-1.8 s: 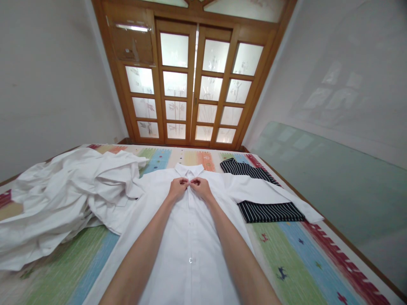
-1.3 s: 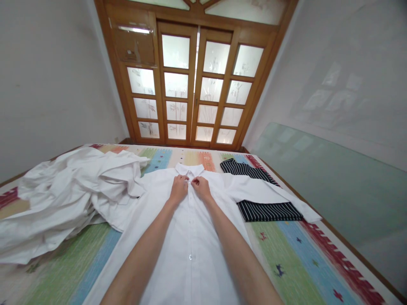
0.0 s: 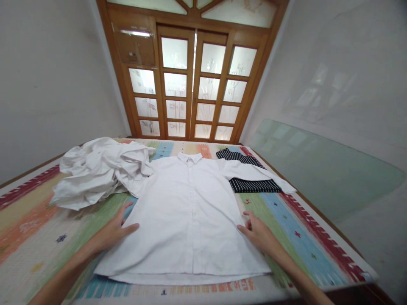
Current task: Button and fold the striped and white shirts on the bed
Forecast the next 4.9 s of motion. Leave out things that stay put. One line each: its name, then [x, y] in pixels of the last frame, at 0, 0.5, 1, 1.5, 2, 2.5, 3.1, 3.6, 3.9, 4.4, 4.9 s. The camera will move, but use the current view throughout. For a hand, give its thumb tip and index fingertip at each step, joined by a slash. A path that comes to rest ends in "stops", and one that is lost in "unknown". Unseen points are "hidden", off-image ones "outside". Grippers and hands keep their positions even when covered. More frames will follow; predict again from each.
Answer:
left hand: [139, 222]/[134, 202] [128, 257]/[136, 225] [175, 275]/[175, 272] [174, 271]/[173, 269] [183, 185]/[187, 185] [186, 180]/[191, 180] [189, 179]/[192, 180] stops
right hand: [240, 224]/[240, 218] [243, 229]/[247, 225] [200, 264]/[200, 264] [192, 287]/[193, 282] [194, 190]/[192, 193] [194, 180]/[192, 184] [195, 180]/[193, 183] stops

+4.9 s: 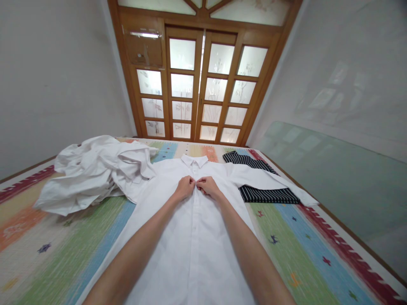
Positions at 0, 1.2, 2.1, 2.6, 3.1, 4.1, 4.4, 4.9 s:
left hand: [194, 183]/[195, 184] [196, 182]/[195, 183] [193, 184]/[195, 187] [194, 184]/[194, 184] [195, 182]/[195, 183] [193, 185]/[194, 184] [190, 187]/[194, 187] [185, 200]/[195, 199]
right hand: [197, 185]/[196, 185] [198, 181]/[199, 185] [197, 184]/[197, 185] [196, 184]/[196, 185] [196, 184]/[196, 185] [197, 184]/[196, 185] [196, 189]/[194, 190] [193, 206]/[197, 204]

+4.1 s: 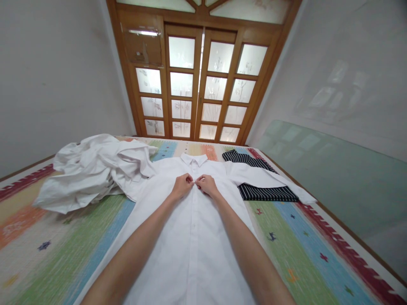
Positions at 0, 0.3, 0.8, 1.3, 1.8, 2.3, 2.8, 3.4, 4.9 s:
left hand: [192, 183]/[193, 182] [189, 186]/[193, 185] [185, 198]/[194, 197] [194, 202]/[197, 201] [194, 199]/[195, 201] [196, 201]/[196, 204] [195, 200]/[196, 201] [193, 201]/[194, 204] [189, 227]/[200, 227]
right hand: [196, 182]/[195, 184] [195, 187]/[193, 188] [192, 204]/[196, 202] [201, 198]/[199, 203] [201, 199]/[200, 204] [200, 199]/[199, 203] [197, 201]/[197, 203] [195, 203]/[196, 202] [199, 226]/[199, 230]

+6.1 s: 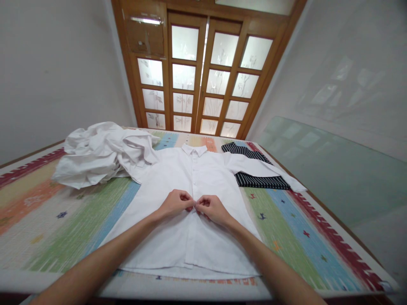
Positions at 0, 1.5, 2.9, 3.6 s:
left hand: [196, 204]/[194, 206] [179, 270]/[178, 261] [178, 167]/[174, 160] [197, 178]/[197, 171]
right hand: [196, 207]/[196, 209] [197, 271]/[199, 261] [209, 172]/[210, 166] [194, 160]/[191, 157]

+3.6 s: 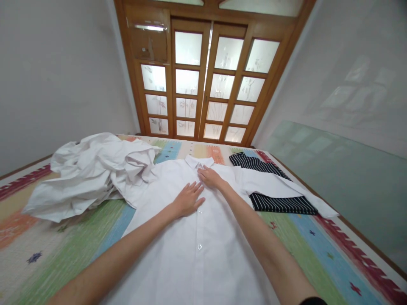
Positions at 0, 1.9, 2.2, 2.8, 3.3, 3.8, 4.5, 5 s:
left hand: [204, 199]/[204, 189] [198, 205]/[201, 194] [199, 206]/[201, 193] [186, 187]/[177, 168] [185, 193]/[191, 186] [185, 190]/[183, 181] [181, 180]/[180, 178] [183, 174]/[179, 176]

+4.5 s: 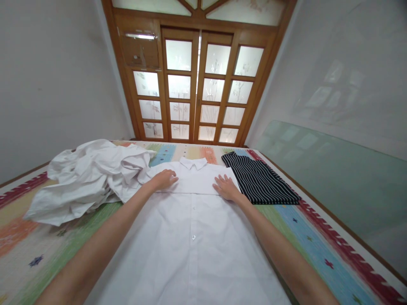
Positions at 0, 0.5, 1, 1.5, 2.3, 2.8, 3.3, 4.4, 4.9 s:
left hand: [176, 180]/[175, 179] [178, 175]/[174, 177] [168, 174]/[164, 175] [167, 177]/[163, 178] [166, 176]/[165, 173] [166, 174]/[164, 177] [169, 173]/[169, 175] [115, 159]/[114, 157] [102, 142]/[99, 145]
right hand: [214, 185]/[214, 179] [220, 173]/[216, 171] [223, 171]/[223, 171] [221, 162]/[225, 166] [227, 185]/[219, 171] [237, 183]/[231, 182] [217, 177]/[215, 174] [177, 191]/[177, 182] [177, 191]/[177, 182]

